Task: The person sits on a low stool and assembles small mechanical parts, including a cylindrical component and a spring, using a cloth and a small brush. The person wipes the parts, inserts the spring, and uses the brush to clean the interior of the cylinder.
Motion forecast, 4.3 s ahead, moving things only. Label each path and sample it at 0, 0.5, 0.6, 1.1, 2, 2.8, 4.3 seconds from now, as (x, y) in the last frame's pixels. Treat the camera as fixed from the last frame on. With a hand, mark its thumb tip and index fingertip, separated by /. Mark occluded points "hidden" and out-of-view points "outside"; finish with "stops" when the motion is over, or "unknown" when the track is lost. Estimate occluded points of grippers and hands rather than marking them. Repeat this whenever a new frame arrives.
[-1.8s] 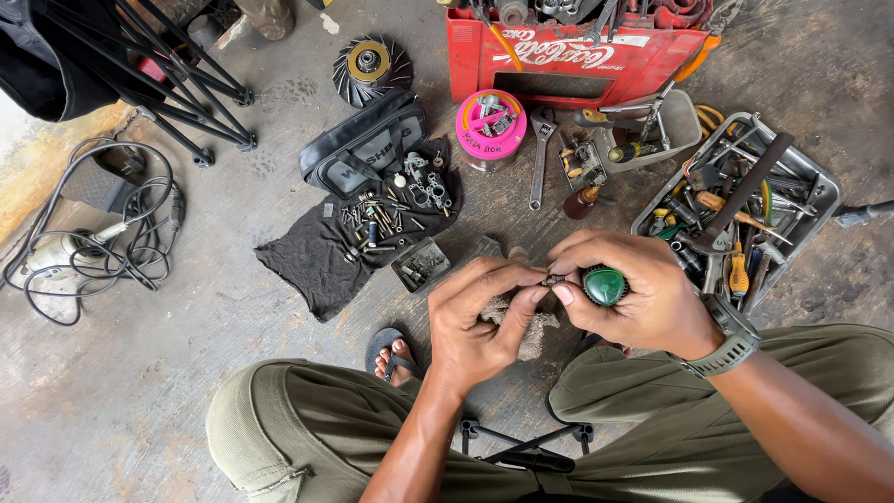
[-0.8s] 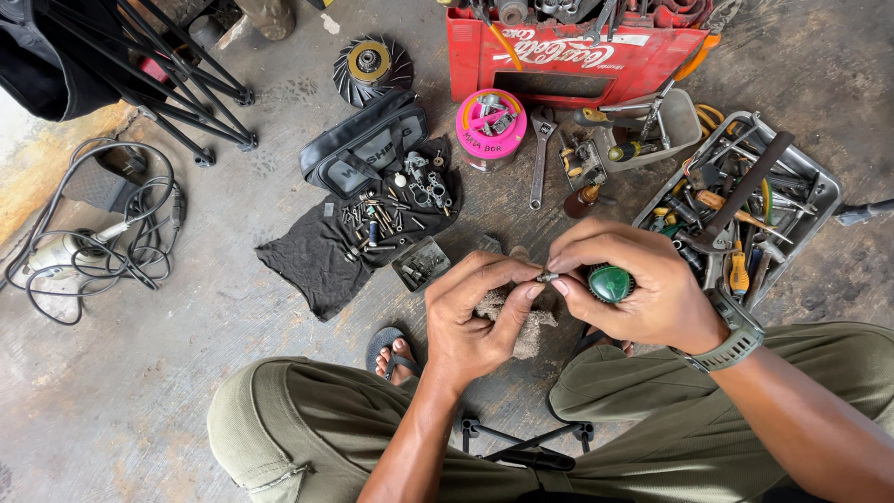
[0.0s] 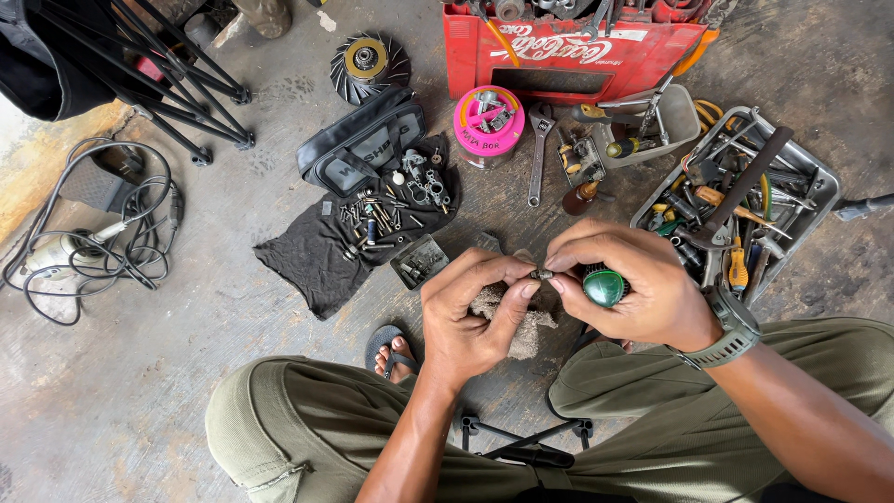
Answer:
green and black screwdriver: (602, 286) (603, 294) (602, 291) (602, 291) (599, 262) (577, 253) (362, 215)
brown rag: (514, 316) (518, 318) (518, 319) (516, 314) (508, 307) (496, 319) (230, 296)
small dark cylindrical metal part: (542, 274) (544, 277) (544, 277) (544, 277) (540, 268) (524, 264) (445, 183)
left hand: (534, 276)/(534, 269) (540, 280)/(539, 273) (539, 281)/(539, 274) (539, 280)/(537, 274) (541, 279)/(537, 257) (517, 280)/(516, 262) (334, 250)/(322, 248)
right hand: (552, 274)/(544, 265) (554, 274)/(548, 271) (554, 274)/(548, 271) (554, 279)/(543, 274) (552, 270)/(542, 262) (539, 260)/(530, 254) (460, 165)/(458, 161)

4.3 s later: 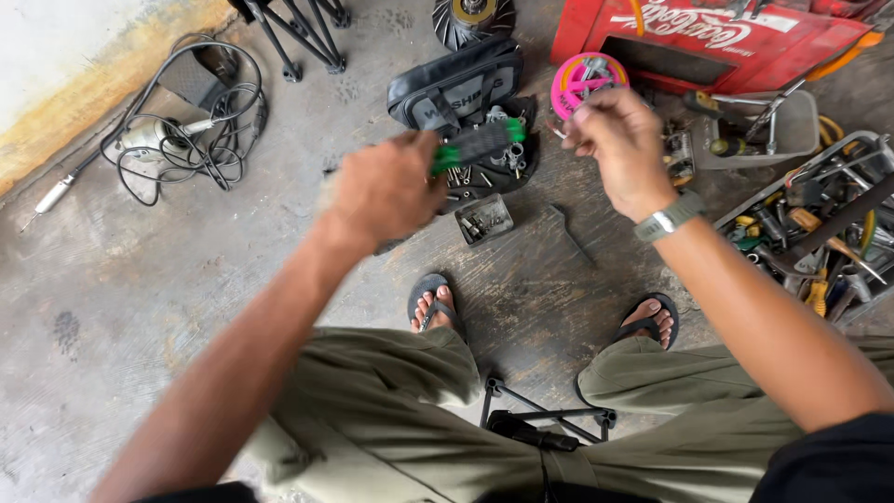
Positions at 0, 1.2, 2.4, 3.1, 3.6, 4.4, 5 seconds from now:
green and black screwdriver: (468, 148) (349, 187) (387, 204) stops
brown rag: (335, 196) (371, 240) (401, 242) (373, 238) (395, 195) (424, 178) (426, 181)
small dark cylindrical metal part: (559, 134) (499, 155) hidden (453, 159) (481, 168) (465, 182) (468, 188)
left hand: (439, 174)/(426, 171) (366, 198)/(358, 206) (396, 221)/(376, 221) (376, 218)/(370, 211) (387, 193)/(394, 175) (457, 179)/(457, 170) (463, 185)/(461, 176)
right hand: (580, 118)/(581, 112) (507, 166)/(498, 159) (428, 166)/(428, 166) (460, 156)/(449, 153) (489, 166)/(483, 164) (475, 181)/(478, 185) (475, 186)/(481, 190)

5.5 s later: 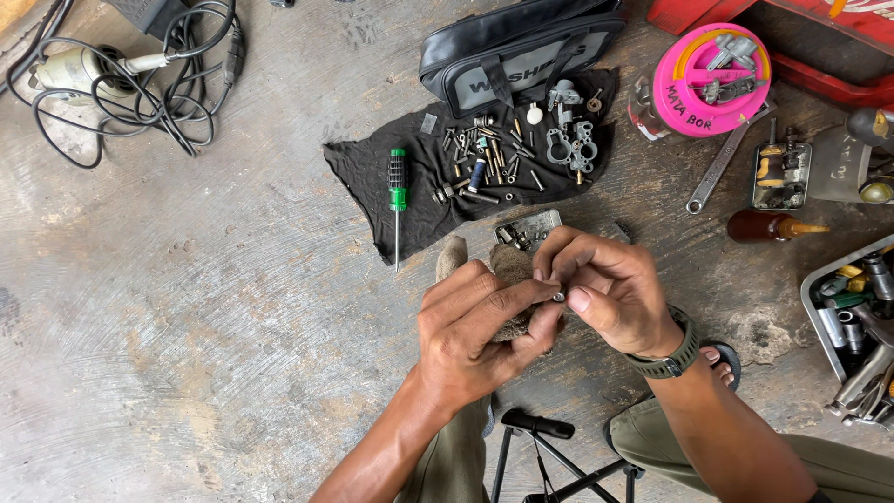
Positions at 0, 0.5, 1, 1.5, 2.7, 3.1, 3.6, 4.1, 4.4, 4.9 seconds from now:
brown rag: (503, 272) (500, 312) (490, 334) (469, 312) (403, 225) (432, 226) (473, 222) (504, 279) (526, 297) (518, 302)
small dark cylindrical metal part: (559, 295) (547, 263) (488, 270) (478, 281) (455, 135) (472, 176) (481, 209) (509, 252) (538, 270) (586, 257)
left hand: (555, 296)/(558, 290) (506, 294)/(513, 284) (483, 273)/(485, 265) (478, 287)/(477, 281) (380, 198)/(382, 190) (396, 209)/(405, 190) (479, 224)/(480, 208) (493, 255)/(504, 258) (529, 274)/(528, 270) (502, 247)/(520, 260)
right hand: (571, 290)/(558, 283) (549, 272)/(555, 263) (492, 272)/(498, 267) (487, 289)/(486, 282) (461, 141)/(459, 128) (484, 187)/(477, 175) (497, 224)/(487, 210) (519, 267)/(514, 255) (550, 275)/(538, 268) (594, 267)/(590, 251)

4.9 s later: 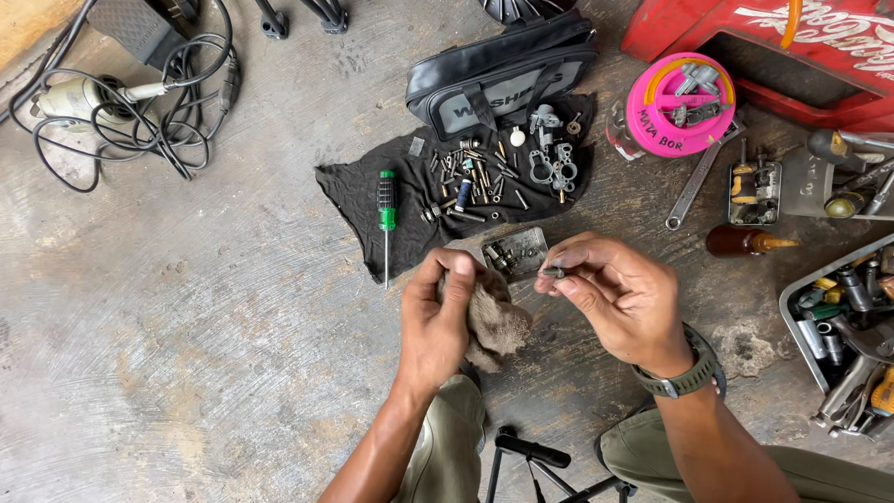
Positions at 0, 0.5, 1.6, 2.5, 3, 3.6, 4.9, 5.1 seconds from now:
brown rag: (493, 317) (507, 327) (517, 276) (462, 255) (437, 249) (421, 244) (501, 220) (508, 215)
small dark cylindrical metal part: (553, 272) (515, 288) (527, 287) (711, 151) (714, 137) (707, 137) (710, 137) (720, 133)
left hand: (476, 264)/(494, 277) (505, 285)/(502, 298) (523, 296)/(524, 287) (424, 231)/(419, 227) (397, 222)/(391, 213) (374, 225)/(384, 219) (464, 193)/(478, 183) (469, 189)/(482, 183)
right hand: (562, 282)/(558, 267) (526, 294)/(513, 279) (529, 291)/(524, 296) (701, 160)/(717, 155) (708, 140)/(719, 134) (739, 147)/(746, 135) (727, 138)/(741, 122) (748, 135)/(756, 124)

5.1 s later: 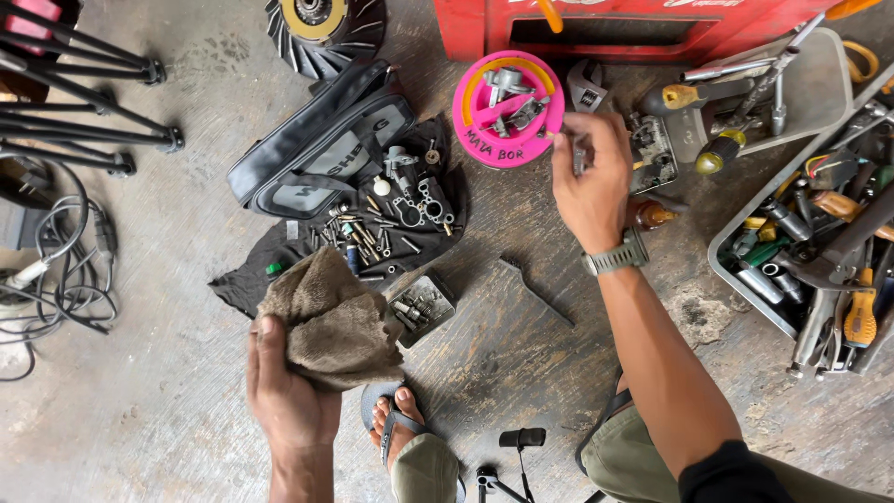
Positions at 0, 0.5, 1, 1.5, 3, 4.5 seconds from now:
brown rag: (330, 323) (324, 369) (313, 400) (297, 418) (270, 400) (278, 401)
left hand: (267, 323)/(286, 305) (280, 364)/(328, 331) (299, 389)/(327, 382) (273, 401)/(316, 388) (225, 403)/(226, 387) (238, 396)/(238, 381)
right hand: (564, 135)/(563, 124) (362, 371)/(348, 363) (325, 427)/(344, 424) (305, 433)/(289, 419) (464, 222)/(464, 220) (382, 261)/(381, 254)

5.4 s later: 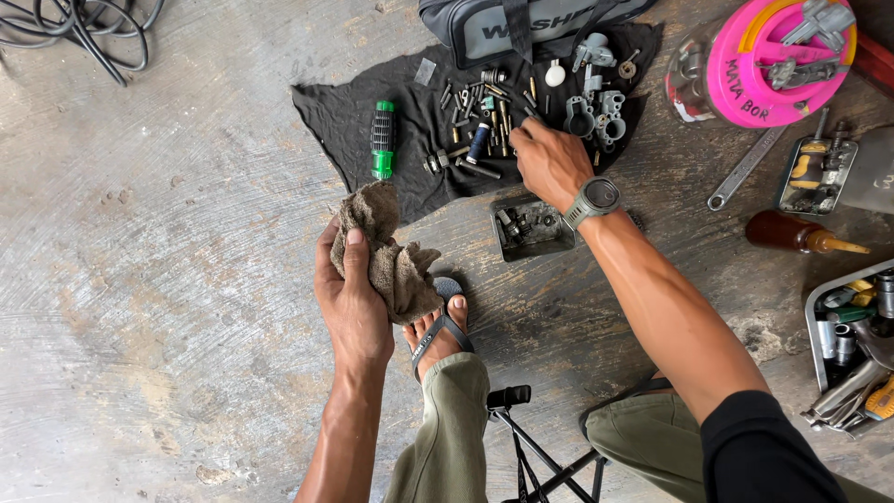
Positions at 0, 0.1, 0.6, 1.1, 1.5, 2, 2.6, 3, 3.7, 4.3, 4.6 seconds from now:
brown rag: (387, 258) (386, 258) (379, 257) (368, 250) (369, 249) (372, 249) (375, 249) (365, 233) (371, 111) (384, 146) (384, 146)
small round metal fitting: hidden hidden hidden hidden hidden (522, 126) (588, 146) (620, 189) (628, 187) (627, 185) (604, 198)
small brass tube: hidden hidden hidden hidden hidden hidden hidden (457, 149) (457, 149) (457, 149) (439, 141)
left hand: (349, 232)/(341, 216) (350, 233)/(342, 216) (346, 231)/(340, 211) (333, 228)/(329, 212) (336, 226)/(332, 211) (343, 225)/(335, 209) (340, 226)/(337, 210) (333, 206)/(339, 209) (415, 162)/(399, 128) (448, 147)/(434, 151) (440, 158)/(434, 144)
right hand: (523, 154)/(515, 145) (520, 153)/(514, 147) (516, 160)/(508, 147) (519, 156)/(516, 150) (522, 155)/(522, 148) (534, 127)/(523, 120) (599, 142)/(589, 122) (633, 171)/(624, 169) (638, 190)/(635, 171) (636, 191)/(636, 177) (608, 201)/(604, 187)

